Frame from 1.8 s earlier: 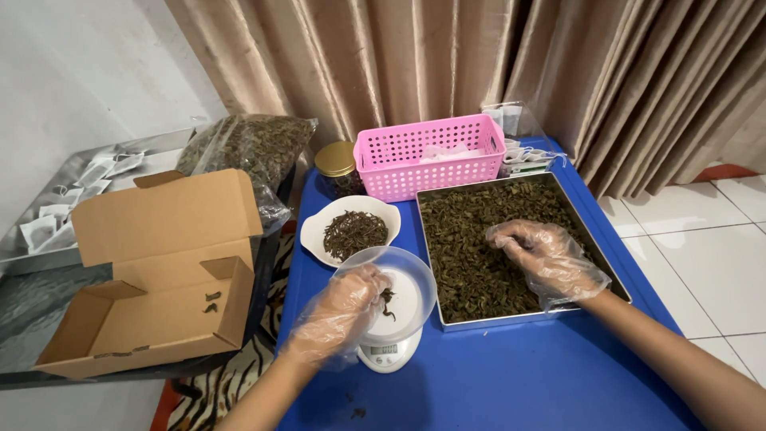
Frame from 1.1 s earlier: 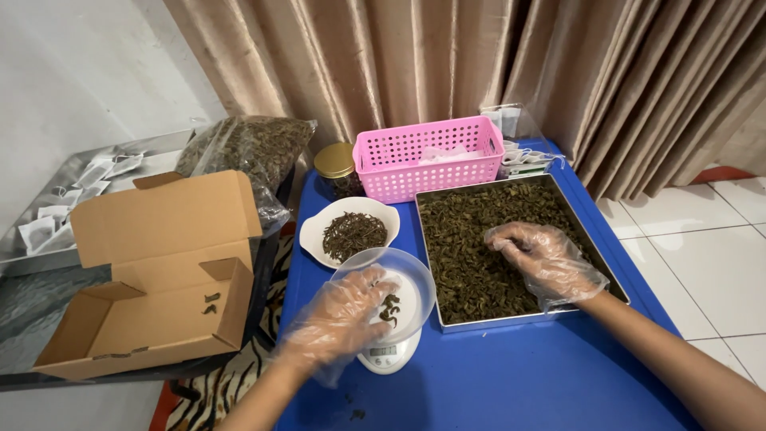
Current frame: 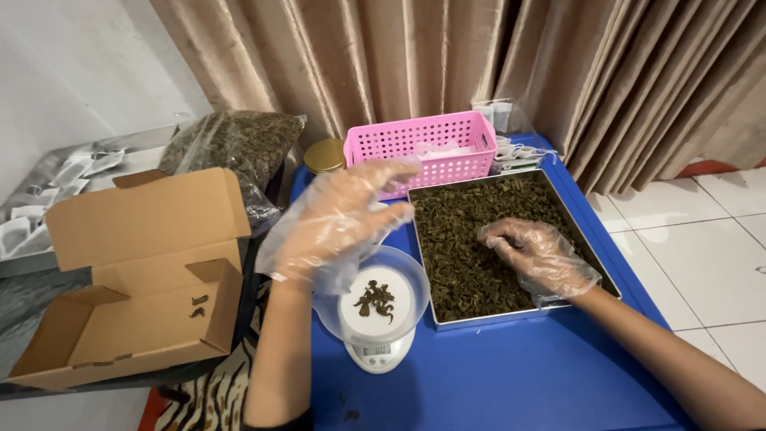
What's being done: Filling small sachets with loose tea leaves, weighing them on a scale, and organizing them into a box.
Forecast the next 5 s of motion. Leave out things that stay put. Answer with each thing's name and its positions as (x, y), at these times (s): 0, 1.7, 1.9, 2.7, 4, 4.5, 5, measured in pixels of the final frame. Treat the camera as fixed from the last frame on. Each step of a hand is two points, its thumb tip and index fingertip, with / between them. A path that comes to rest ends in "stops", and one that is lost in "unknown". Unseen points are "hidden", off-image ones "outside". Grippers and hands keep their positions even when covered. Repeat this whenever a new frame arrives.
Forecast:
white drawstring tea sachet: hidden hidden hidden hidden (415, 236) (389, 221) (387, 244)
left hand: (408, 210)/(422, 169) (428, 144)/(411, 130) (443, 139)/(428, 132) (423, 155)/(414, 148) (429, 243)/(427, 237) (402, 224)/(403, 210) (403, 254)/(395, 236)
right hand: (492, 243)/(483, 240) (464, 209)/(467, 205) (464, 210)/(468, 208) (465, 212)/(470, 208) (426, 250)/(421, 232) (425, 220)/(419, 213) (431, 139)/(442, 111)

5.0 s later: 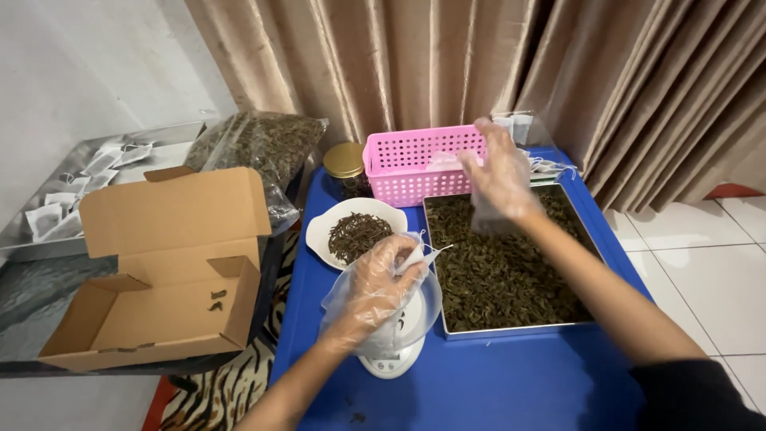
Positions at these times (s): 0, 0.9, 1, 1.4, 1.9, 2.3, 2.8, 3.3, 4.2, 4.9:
white drawstring tea sachet: (412, 257) (427, 261) (427, 264) (426, 264) (426, 264) (431, 275) (433, 279) (428, 272) hidden (415, 278)
left hand: (427, 268)/(420, 250) (425, 278)/(422, 261) (423, 277)/(421, 261) (417, 272)/(419, 266) (421, 275)/(425, 274) (431, 288)/(427, 285) (426, 286)/(423, 286) (428, 271)/(424, 271) (437, 294)/(438, 280) (421, 294)/(418, 271)
right hand: (459, 154)/(472, 127) (438, 262)/(437, 260) (438, 264)/(436, 264) (433, 264)/(433, 265) (443, 261)/(428, 248) (435, 273)/(432, 271) (432, 292)/(434, 283) (428, 288)/(429, 278) (435, 320)/(408, 278) (451, 290)/(423, 277)

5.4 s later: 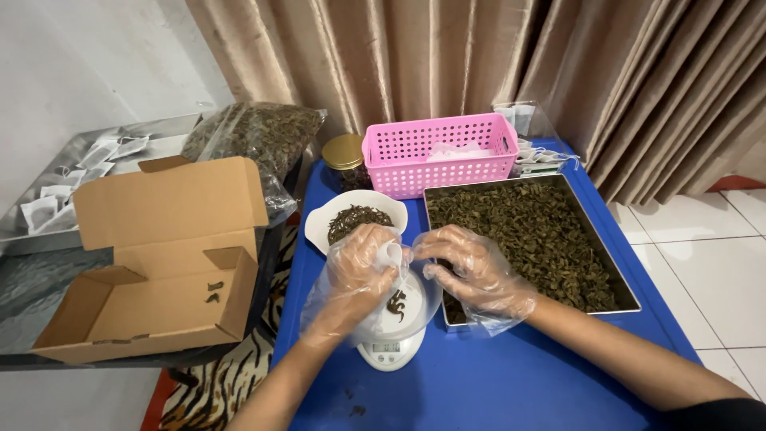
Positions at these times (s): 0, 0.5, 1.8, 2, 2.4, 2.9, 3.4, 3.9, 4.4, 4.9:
white drawstring tea sachet: (389, 255) (377, 249) (401, 260) (398, 267) stops
pinch of dried tea leaves: (396, 302) (394, 290) (419, 244) (409, 254) (408, 252) (404, 255) (402, 257) (401, 257) hidden hidden
left hand: (401, 262)/(402, 251) (407, 245)/(392, 249) (432, 271)/(421, 258) (436, 273)/(426, 253) (431, 280)/(426, 248) (433, 279)/(428, 253) (430, 285)/(427, 249) (434, 281)/(427, 249) (431, 287)/(430, 255) (433, 279)/(425, 258)
right hand: (426, 269)/(416, 255) (405, 304)/(404, 285) (430, 242)/(413, 235) (419, 258)/(401, 248) (421, 259)/(405, 248) (418, 260)/(403, 247) (413, 257)/(403, 248) (413, 256)/(401, 242) (417, 263)/(406, 259) (420, 253)/(418, 254)

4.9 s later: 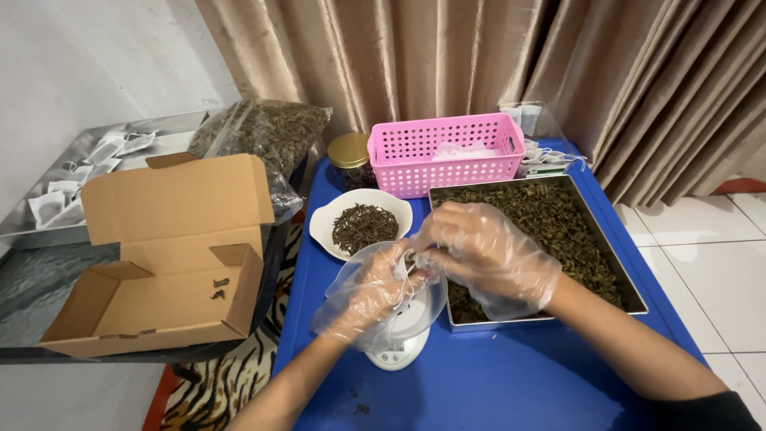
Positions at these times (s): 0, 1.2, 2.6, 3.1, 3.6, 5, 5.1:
white drawstring tea sachet: (406, 265) (413, 248) (420, 264) (421, 266) (416, 256) (380, 241) (381, 241)
left hand: (436, 277)/(429, 255) (418, 247)/(411, 239) (423, 254)/(419, 254) (427, 257)/(422, 256) (425, 275)/(420, 232) (413, 246)/(398, 241) (416, 246)/(399, 239)
right hand: (425, 251)/(423, 252) (432, 244)/(427, 245) (442, 267)/(435, 265) (438, 272)/(436, 277) (427, 274)/(415, 271) (384, 305)/(404, 300) (380, 286)/(382, 299)

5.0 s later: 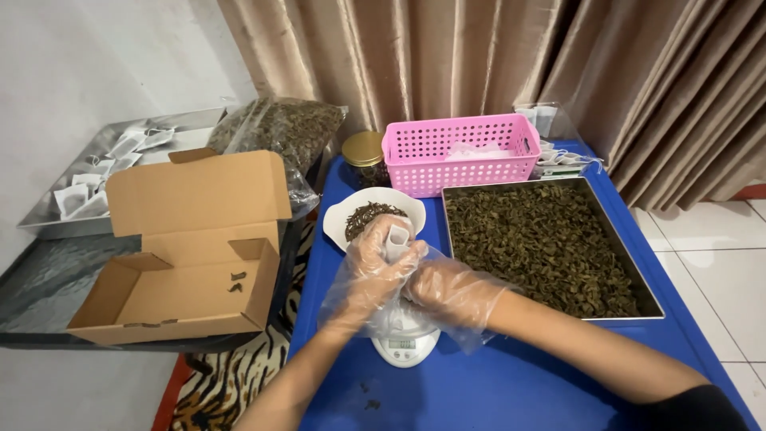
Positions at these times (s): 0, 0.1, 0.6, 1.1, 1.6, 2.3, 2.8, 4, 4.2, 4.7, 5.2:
white drawstring tea sachet: (396, 241) (397, 240) (392, 238) (420, 263) (420, 260) (418, 262) (418, 262) (419, 265) (416, 267) (425, 249) (428, 255)
pinch of dried tea leaves: hidden hidden (422, 273) (428, 250) (427, 242) (423, 246) hidden hidden hidden hidden hidden
left hand: (430, 247)/(415, 241) (433, 246)/(416, 239) (422, 243)/(411, 238) (450, 281)/(445, 264) (451, 283)/(445, 256) (452, 284)/(448, 250) (446, 284)/(441, 241) (455, 290)/(453, 257) (447, 283)/(440, 257) (430, 244)/(420, 241) (434, 249)/(428, 245)
right hand: (398, 305)/(417, 300) (395, 285)/(396, 299) (432, 279)/(421, 276) (441, 254)/(422, 244) (442, 245)/(425, 237) (436, 253)/(418, 246) (436, 251)/(421, 246) (431, 259)/(423, 250) (427, 277)/(424, 272) (439, 251)/(433, 249) (448, 266)/(433, 261)

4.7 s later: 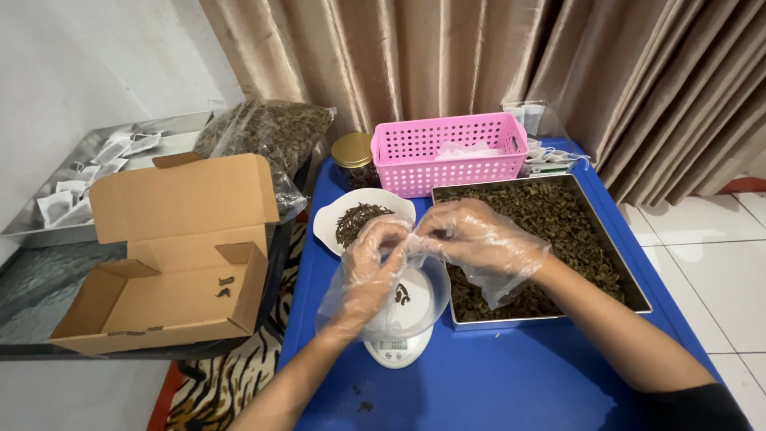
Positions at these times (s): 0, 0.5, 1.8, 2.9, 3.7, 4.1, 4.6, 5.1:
white drawstring tea sachet: (413, 248) (416, 254) (393, 239) (381, 237) (377, 234) (413, 256) stops
pinch of dried tea leaves: (401, 293) (401, 293) (401, 293) hidden (420, 249) stops
left hand: (417, 243)/(407, 240) (421, 247)/(416, 244) (406, 248)/(395, 223) (407, 243)/(394, 222) (400, 240)/(392, 220) (426, 271)/(417, 249) (420, 270)/(418, 247) (426, 273)/(419, 250)
right hand: (427, 250)/(420, 248) (436, 264)/(422, 259) (420, 238)/(404, 228) (395, 291)/(398, 295) (425, 252)/(420, 245) (437, 250)/(430, 243) (444, 256)/(433, 247) (441, 253)/(427, 241)

